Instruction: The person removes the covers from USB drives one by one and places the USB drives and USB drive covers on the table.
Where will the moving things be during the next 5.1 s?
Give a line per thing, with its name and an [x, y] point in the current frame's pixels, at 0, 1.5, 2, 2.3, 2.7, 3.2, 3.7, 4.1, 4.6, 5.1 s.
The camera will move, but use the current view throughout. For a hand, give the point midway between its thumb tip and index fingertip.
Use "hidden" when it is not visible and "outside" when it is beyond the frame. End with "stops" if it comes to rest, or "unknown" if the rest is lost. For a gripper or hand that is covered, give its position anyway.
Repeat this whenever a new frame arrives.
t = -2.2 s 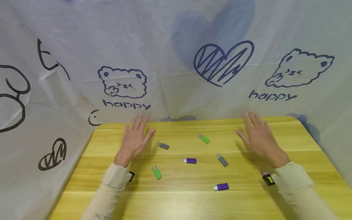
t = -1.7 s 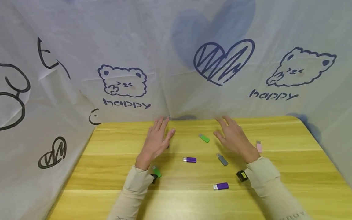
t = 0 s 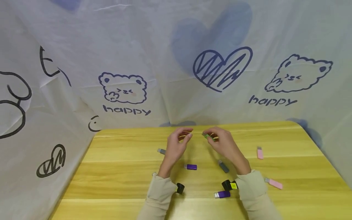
green USB drive: [208, 136] [198, 143] [200, 142] [203, 140] stops
clear USB cover: [204, 134] [183, 131] [182, 132] [183, 134] [182, 135] [183, 136] [184, 138] [185, 139] [188, 141] [194, 142]
left hand: [191, 131] [182, 130] [180, 130] [181, 132] [181, 132] [181, 133] [182, 134] [183, 136] [186, 138] [192, 139]
right hand: [203, 134] [195, 140] [197, 139] [201, 136] [201, 133] [200, 134] [202, 133] [207, 135] [215, 139] [223, 136]

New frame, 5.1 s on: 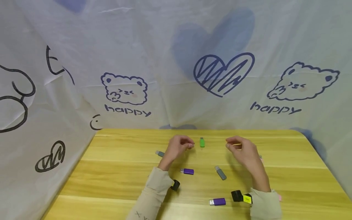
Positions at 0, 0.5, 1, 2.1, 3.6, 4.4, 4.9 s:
gray USB drive: [221, 174] [221, 174] [221, 174] [221, 174] [219, 172] [214, 154] [205, 152]
clear USB cover: [217, 168] [217, 168] [217, 168] [217, 168] [216, 169] [210, 151] [200, 149]
right hand: [223, 141] [242, 138] [244, 139] [230, 146] [214, 168] [209, 150] [200, 148]

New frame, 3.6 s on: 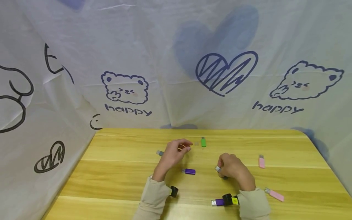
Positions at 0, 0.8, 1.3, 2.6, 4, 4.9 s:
gray USB drive: [221, 172] [216, 155] [207, 153] [204, 154] [205, 156] [221, 144]
clear USB cover: [218, 169] [212, 151] [202, 149] [200, 150] [197, 146] [186, 142]
left hand: [190, 144] [194, 145] [198, 146] [197, 146] [192, 143] [184, 140]
right hand: [216, 168] [210, 150] [202, 148] [199, 150] [202, 151] [218, 139]

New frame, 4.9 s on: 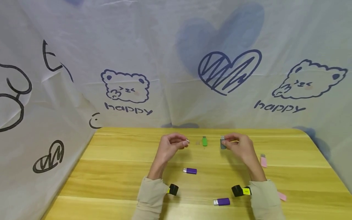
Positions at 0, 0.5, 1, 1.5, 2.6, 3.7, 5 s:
clear USB cover: [188, 142] [188, 142] [189, 144] [190, 146] [209, 142] [216, 143] [215, 143]
left hand: [186, 140] [186, 140] [187, 143] [188, 144] [207, 139] [213, 140] [190, 138]
right hand: [220, 139] [218, 136] [218, 137] [220, 136] [252, 144] [270, 152] [262, 152]

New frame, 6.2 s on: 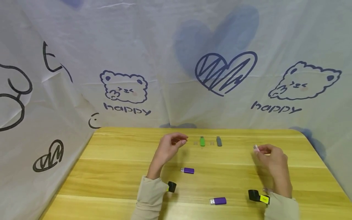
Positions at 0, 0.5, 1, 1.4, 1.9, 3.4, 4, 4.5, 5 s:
pink USB drive: [257, 150] [240, 141] [211, 144] [205, 146] [203, 147] [208, 145] [191, 139] [187, 141] [188, 142]
clear USB cover: [255, 147] [238, 137] [208, 141] [201, 142] [200, 143] [181, 137] [175, 139] [168, 137] [168, 138]
left hand: [185, 138] [190, 138] [196, 139] [197, 139] [197, 140] [179, 135] [173, 136] [167, 135] [167, 136]
right hand: [250, 148] [234, 138] [207, 141] [201, 143] [199, 144] [204, 142] [188, 135] stops

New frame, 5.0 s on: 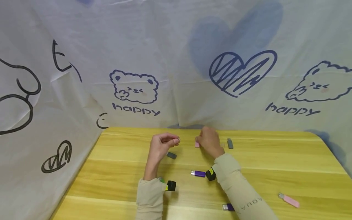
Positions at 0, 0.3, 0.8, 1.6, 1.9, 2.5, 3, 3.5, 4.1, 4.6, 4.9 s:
clear USB cover: [179, 140] [183, 142] [187, 145] [191, 144] stops
left hand: [177, 137] [181, 140] [185, 142] [190, 140] [189, 141] [189, 141] [186, 136] [186, 139] [183, 140] [181, 138] [180, 138]
right hand: [197, 139] [202, 139] [218, 141] [241, 144] [249, 146] [253, 149] [251, 147] [247, 146] [221, 147] [198, 155] [193, 164]

